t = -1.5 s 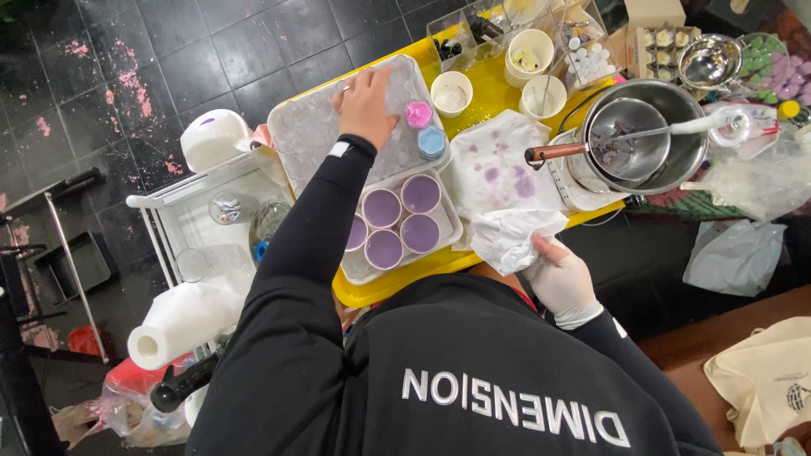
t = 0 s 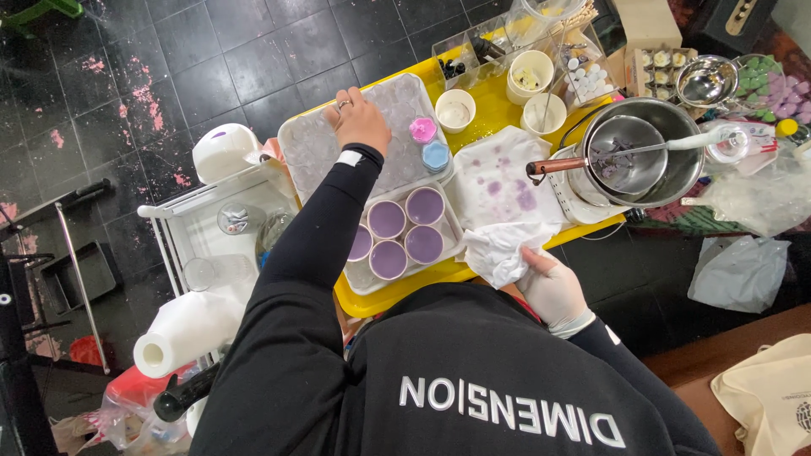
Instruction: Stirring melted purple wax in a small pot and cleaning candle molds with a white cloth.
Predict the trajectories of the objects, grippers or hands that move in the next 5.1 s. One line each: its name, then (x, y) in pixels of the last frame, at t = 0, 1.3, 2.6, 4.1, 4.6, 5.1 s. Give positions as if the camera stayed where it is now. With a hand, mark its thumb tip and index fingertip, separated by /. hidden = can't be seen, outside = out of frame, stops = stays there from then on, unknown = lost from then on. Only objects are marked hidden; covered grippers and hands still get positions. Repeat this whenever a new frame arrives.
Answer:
white cloth: (502, 252) (471, 265) (497, 230) (482, 261) (494, 253) (484, 274)
clear plastic candle mold: (347, 106) (448, 267) (438, 242) (457, 264) (465, 259) (456, 271)
left hand: (387, 135)/(362, 125) (478, 286)/(455, 243) (439, 246)/(431, 205) (484, 284)/(463, 242) (479, 288)/(463, 237) (464, 298)/(454, 241)
right hand: (526, 247)/(503, 231) (476, 251)/(438, 234) (512, 240)/(491, 216) (486, 281)/(468, 227) (507, 237)/(469, 228) (479, 284)/(454, 239)

